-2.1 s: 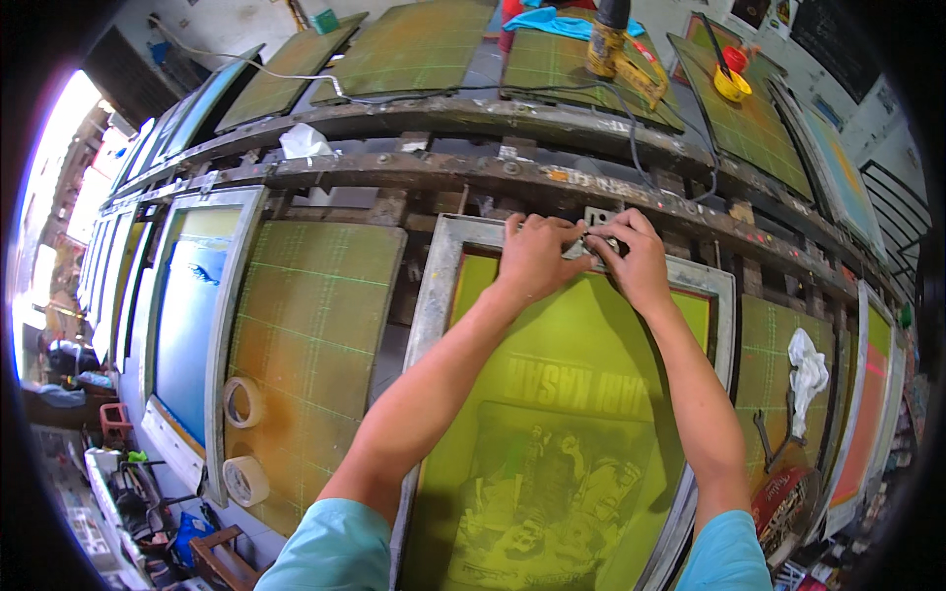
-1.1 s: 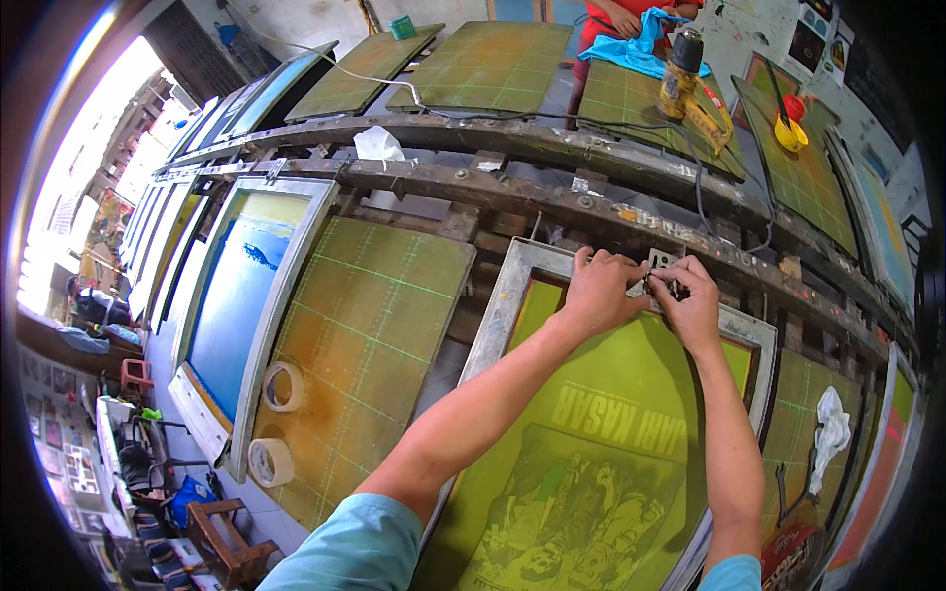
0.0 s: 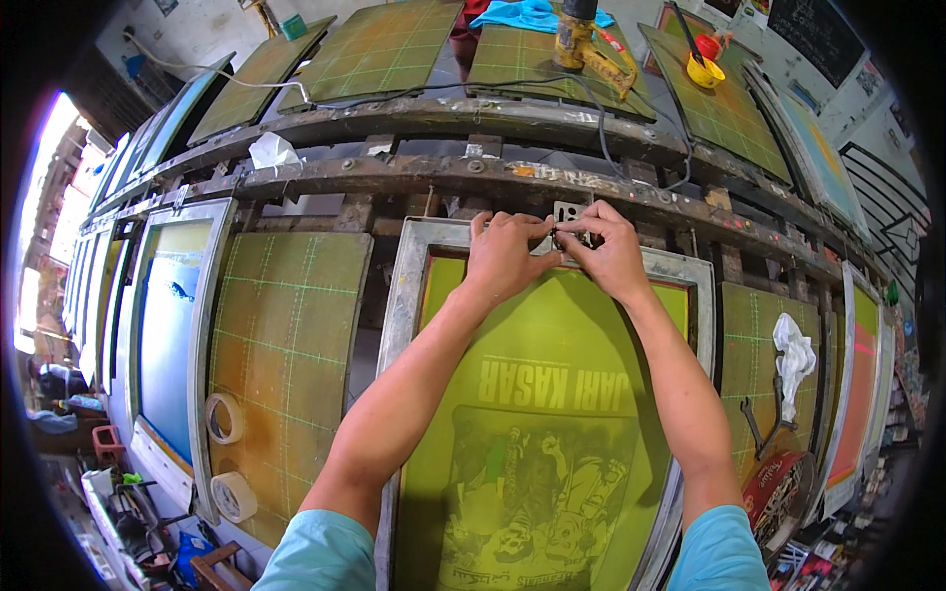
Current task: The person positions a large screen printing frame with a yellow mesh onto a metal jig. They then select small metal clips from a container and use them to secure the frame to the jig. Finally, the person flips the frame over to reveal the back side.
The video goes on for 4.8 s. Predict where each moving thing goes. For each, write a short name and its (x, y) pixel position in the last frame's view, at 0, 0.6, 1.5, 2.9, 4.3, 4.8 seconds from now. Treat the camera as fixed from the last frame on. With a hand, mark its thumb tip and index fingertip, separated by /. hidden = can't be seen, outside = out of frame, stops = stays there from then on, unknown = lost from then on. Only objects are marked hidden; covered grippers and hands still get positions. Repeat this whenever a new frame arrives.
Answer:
left hand: (560, 262)/(543, 222) (559, 261)/(542, 223) (558, 261)/(543, 223) (554, 260)/(543, 221) (542, 251)/(524, 212) (550, 254)/(535, 211)
right hand: (562, 240)/(565, 226) (560, 237)/(563, 225) (566, 229)/(573, 232) (554, 239)/(570, 227) (660, 311)/(684, 290) (782, 428)/(777, 419)

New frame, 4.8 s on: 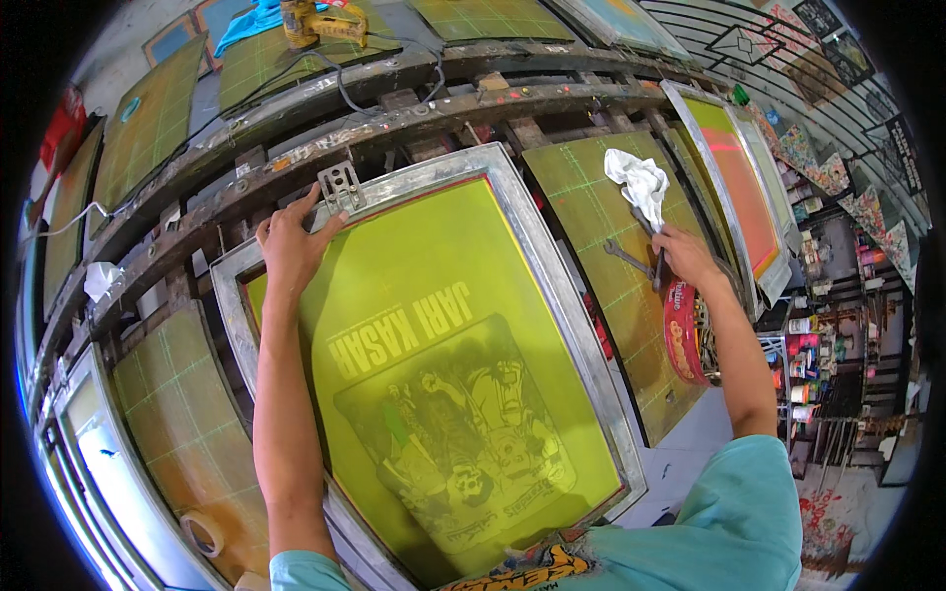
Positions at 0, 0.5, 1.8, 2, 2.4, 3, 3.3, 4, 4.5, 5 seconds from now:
Y-shaped socket wrench: (655, 244) (668, 205) (551, 177) (539, 117) (382, 133) (329, 164) (311, 159) (311, 175) (247, 192) (304, 168)
crumpled white cloth: (639, 182) (641, 191) (539, 208) (565, 203) stops
left hand: (344, 219)/(316, 190) (347, 218)/(320, 186) (352, 215)/(324, 184) (356, 213)/(328, 182) (359, 213)/(332, 180) (356, 213)/(332, 181) (357, 212)/(333, 182) (360, 214)/(333, 182) (349, 191)/(335, 185) (356, 198)/(326, 173)
right hand: (670, 250)/(659, 244) (671, 221)/(667, 201) (564, 183)/(570, 167) (561, 129)/(574, 109) (429, 155)/(453, 130) (388, 146)/(372, 149) (360, 161)/(390, 150) (356, 157)/(354, 151) (306, 152)/(262, 152) (331, 167)/(351, 147)

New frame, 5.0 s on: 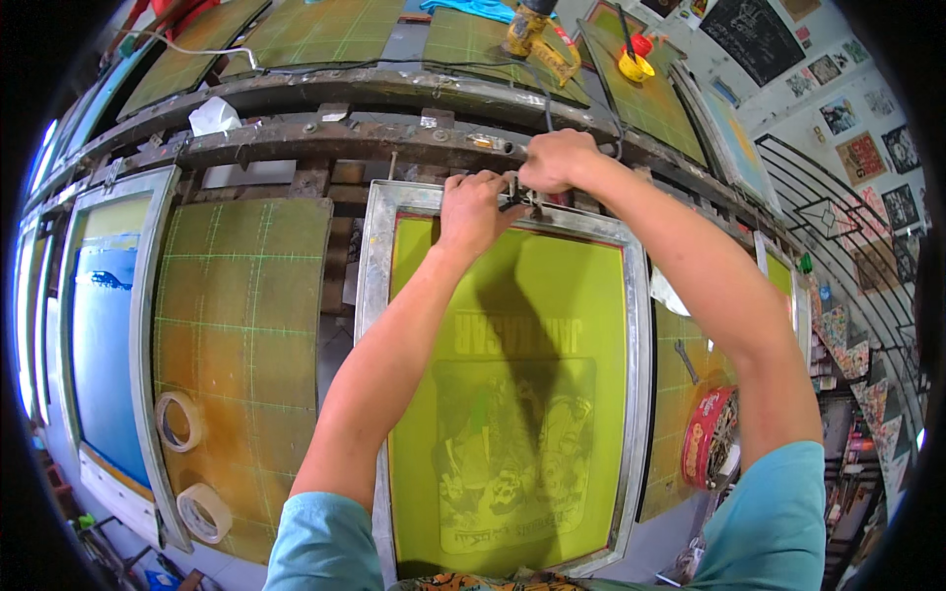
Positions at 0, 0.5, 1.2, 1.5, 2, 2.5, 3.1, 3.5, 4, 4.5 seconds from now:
Y-shaped socket wrench: (550, 165) (717, 317) (711, 349) stops
small flat spanner: (686, 361) (686, 361) (688, 354) (706, 232) (660, 218) (648, 205) (661, 219) (651, 212) (649, 205) (584, 174)
left hand: (524, 208)/(508, 173) (515, 208)/(491, 187) (517, 207)/(493, 188) (516, 209)/(490, 191) (519, 213)/(490, 193) (520, 214)/(490, 193) (517, 210)/(486, 191) (519, 210)/(488, 192) (520, 213)/(491, 195) (414, 157)/(396, 148)
right hand: (527, 172)/(541, 166) (709, 313)/(718, 296) (680, 354)/(684, 344) (701, 234)/(705, 228) (662, 216)/(663, 210) (640, 195)/(644, 196) (671, 209)/(668, 211) (656, 196)/(655, 198) (645, 199)/(653, 200) (612, 163)/(610, 158)

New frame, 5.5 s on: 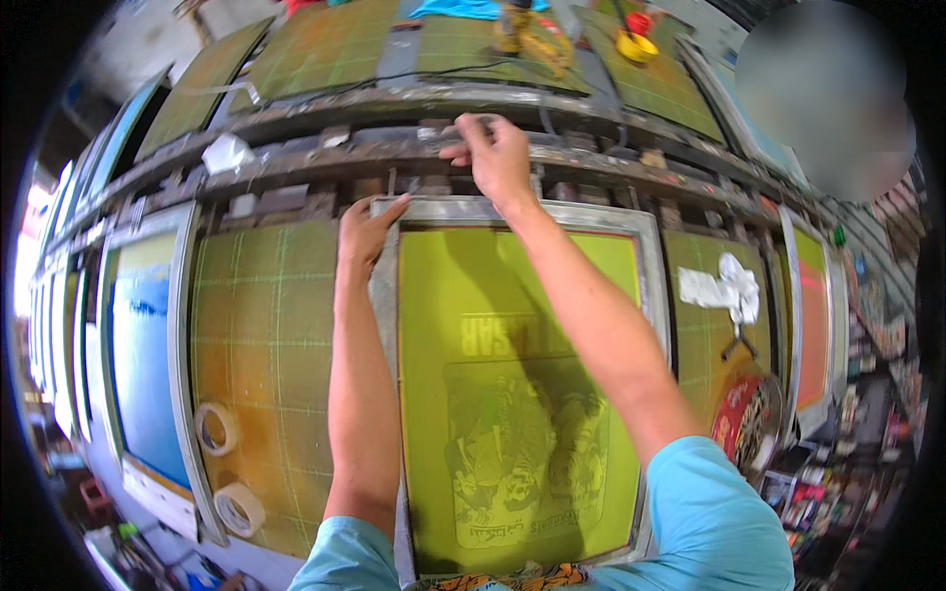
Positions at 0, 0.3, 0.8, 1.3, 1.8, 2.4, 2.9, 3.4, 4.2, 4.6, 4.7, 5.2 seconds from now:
screen printing frame with yellow mesh: (520, 369) (520, 369) (509, 403) (505, 404) (516, 406) (699, 302) (596, 484) (513, 410) (484, 414) stops
small flat spanner: (466, 130) (693, 321) (717, 385) stops
wide roll of clear tape: (238, 510) (238, 510) (238, 510) (238, 510) (238, 510) (238, 510) (238, 510) (238, 510) (231, 506) outside outside outside
left hand: (403, 196)/(382, 200) (379, 276)/(342, 252) (381, 536)/(361, 517) (389, 531)/(366, 510) (389, 518)/(363, 492) (339, 530)/(282, 443) unknown
right hand: (465, 122)/(456, 130) (689, 315)/(693, 299) (678, 425)/(686, 411) (645, 456)/(657, 438) (660, 436)/(657, 428) (857, 501)/(862, 447) (756, 575)/(769, 583) (583, 548)/(570, 542) (536, 556)/(536, 548) outside outside outside

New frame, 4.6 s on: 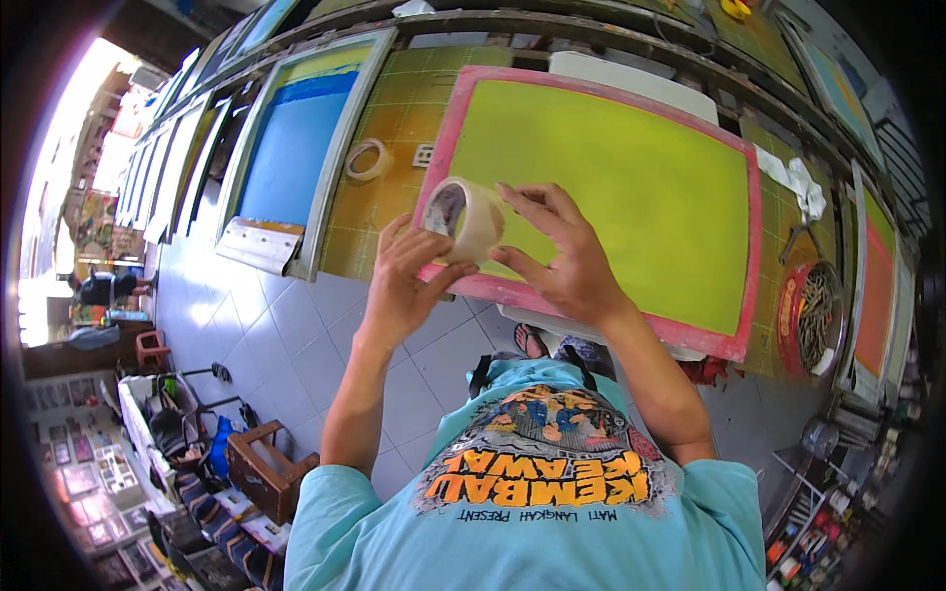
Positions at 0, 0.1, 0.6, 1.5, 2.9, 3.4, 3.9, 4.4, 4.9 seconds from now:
wide roll of clear tape: (463, 222) (482, 232) (550, 294) (469, 318) (361, 211) stops
left hand: (465, 268)/(449, 248) (486, 282)/(472, 262) (542, 339)/(533, 322) (470, 332)/(455, 309) (355, 228)/(330, 196) (316, 362)/(296, 329) (413, 265)/(407, 270) (408, 267)/(398, 271) (411, 268)/(387, 261)
right hand: (506, 252)/(509, 197) (511, 250)/(510, 204) (579, 359)/(593, 347) (830, 380)/(829, 382) (845, 413)/(849, 406) (828, 380)/(835, 370) (759, 344)/(762, 346) (739, 339)/(743, 343) (743, 340)/(757, 341)

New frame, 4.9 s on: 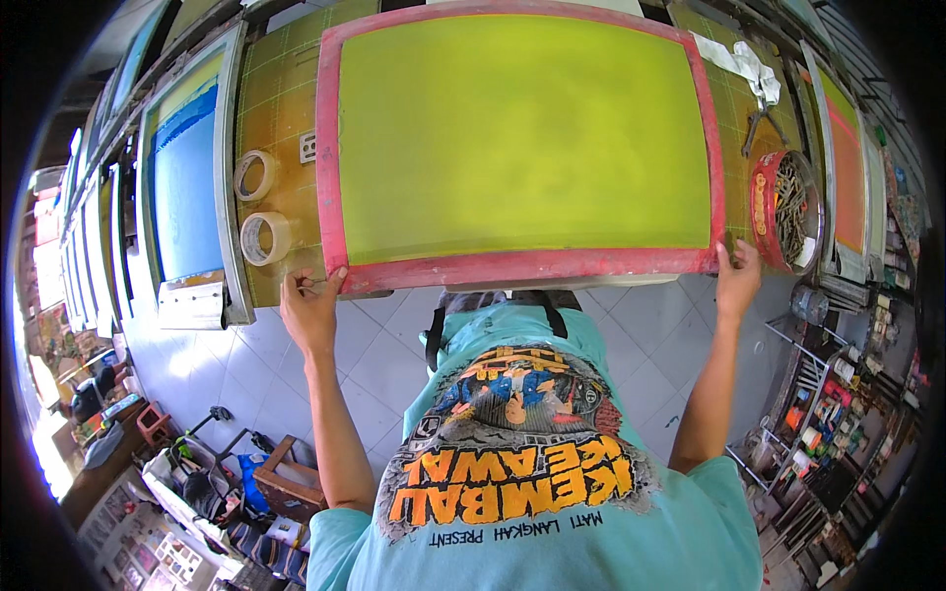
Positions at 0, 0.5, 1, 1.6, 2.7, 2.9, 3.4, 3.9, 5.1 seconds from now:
wide roll of clear tape: (266, 238) (266, 238) (265, 240) (314, 180) (378, 242) (407, 240) (390, 256) (195, 216) (256, 236)
left hand: (340, 273)/(314, 276) (355, 294)/(332, 258) (287, 261)/(268, 239) (336, 252)/(312, 233) (393, 300)/(379, 278) (423, 298)/(413, 278) (404, 269)/(370, 265) (218, 231)/(180, 255) (251, 249)/(237, 246)
right hand: (719, 244)/(734, 241) (694, 270)/(716, 240) (712, 254)/(733, 235) (352, 245)/(335, 135) (415, 296)/(421, 282) (455, 276)/(462, 260) (718, 168)/(716, 165) (842, 190)/(839, 184) (839, 177)/(847, 168)

